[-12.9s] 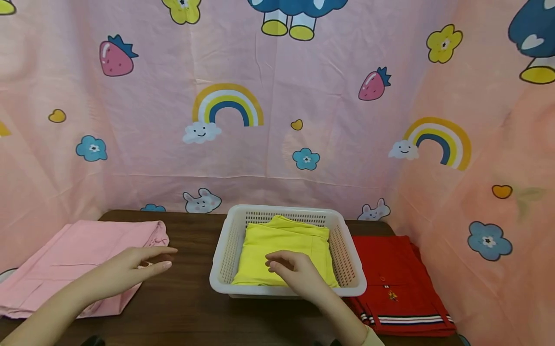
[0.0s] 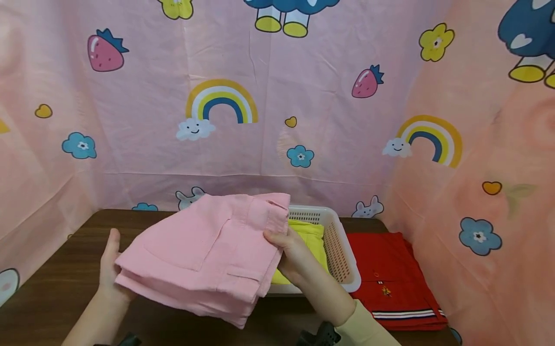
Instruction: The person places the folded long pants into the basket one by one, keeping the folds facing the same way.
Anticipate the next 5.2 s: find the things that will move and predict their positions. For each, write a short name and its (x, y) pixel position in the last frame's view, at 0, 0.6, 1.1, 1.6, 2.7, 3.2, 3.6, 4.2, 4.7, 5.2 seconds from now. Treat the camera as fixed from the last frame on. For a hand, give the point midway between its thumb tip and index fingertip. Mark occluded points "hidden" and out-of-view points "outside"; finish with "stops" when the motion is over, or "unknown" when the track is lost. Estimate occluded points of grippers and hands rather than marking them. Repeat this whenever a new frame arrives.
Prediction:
folded pink pants: (211, 253) (225, 252) (235, 251) (239, 249) (261, 251) (271, 243) (277, 237) (283, 232) (282, 236) (283, 240)
left hand: (123, 234) (159, 237) (181, 242) (190, 240) (211, 239) (220, 230) (226, 224) (235, 221) (237, 227) (240, 233)
right hand: (253, 226) (272, 219) (278, 221) (278, 225) (297, 228) (304, 223) (311, 219) (315, 215) (314, 220) (314, 224)

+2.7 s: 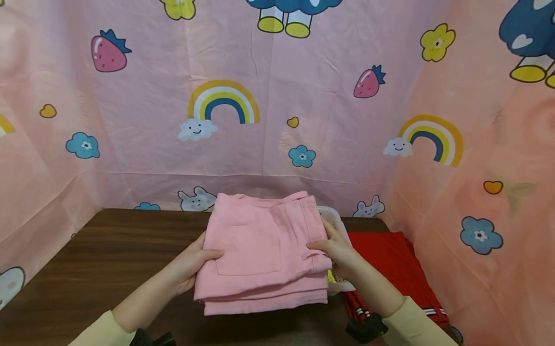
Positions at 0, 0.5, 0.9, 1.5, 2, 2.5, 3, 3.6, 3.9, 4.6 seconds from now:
folded pink pants: (264, 250) (273, 242) (280, 236) (285, 231) (285, 236) (285, 239) (285, 241) (284, 243) stops
left hand: (214, 238) (223, 229) (229, 223) (238, 220) (239, 226) (243, 232) (242, 241) (237, 249) (236, 243) (257, 251)
right hand: (300, 227) (307, 222) (313, 218) (317, 214) (316, 219) (316, 223) (314, 228) (314, 234) (313, 237) (303, 256)

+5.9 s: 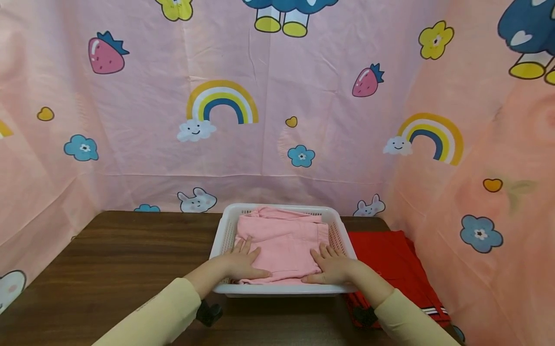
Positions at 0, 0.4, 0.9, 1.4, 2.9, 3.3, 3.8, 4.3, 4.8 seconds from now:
left hand: (257, 259) (255, 248) (258, 232) (259, 234) (251, 247) (248, 256) (248, 262) stops
right hand: (299, 264) (299, 249) (293, 223) (285, 229) (292, 237) (298, 240) (301, 262) (301, 267) (301, 273)

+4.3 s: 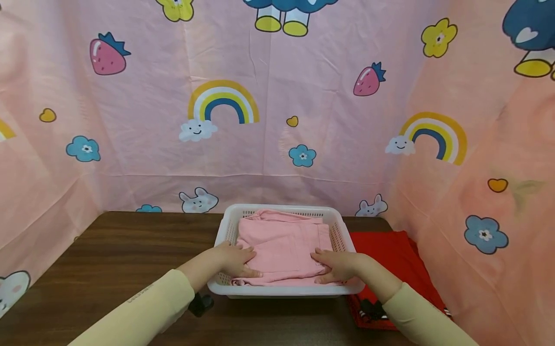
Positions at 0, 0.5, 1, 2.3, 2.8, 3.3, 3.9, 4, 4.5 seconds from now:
right hand: (303, 268) (303, 274) (304, 277) (309, 284) (309, 285) (310, 285) (306, 253) (303, 248) (287, 240)

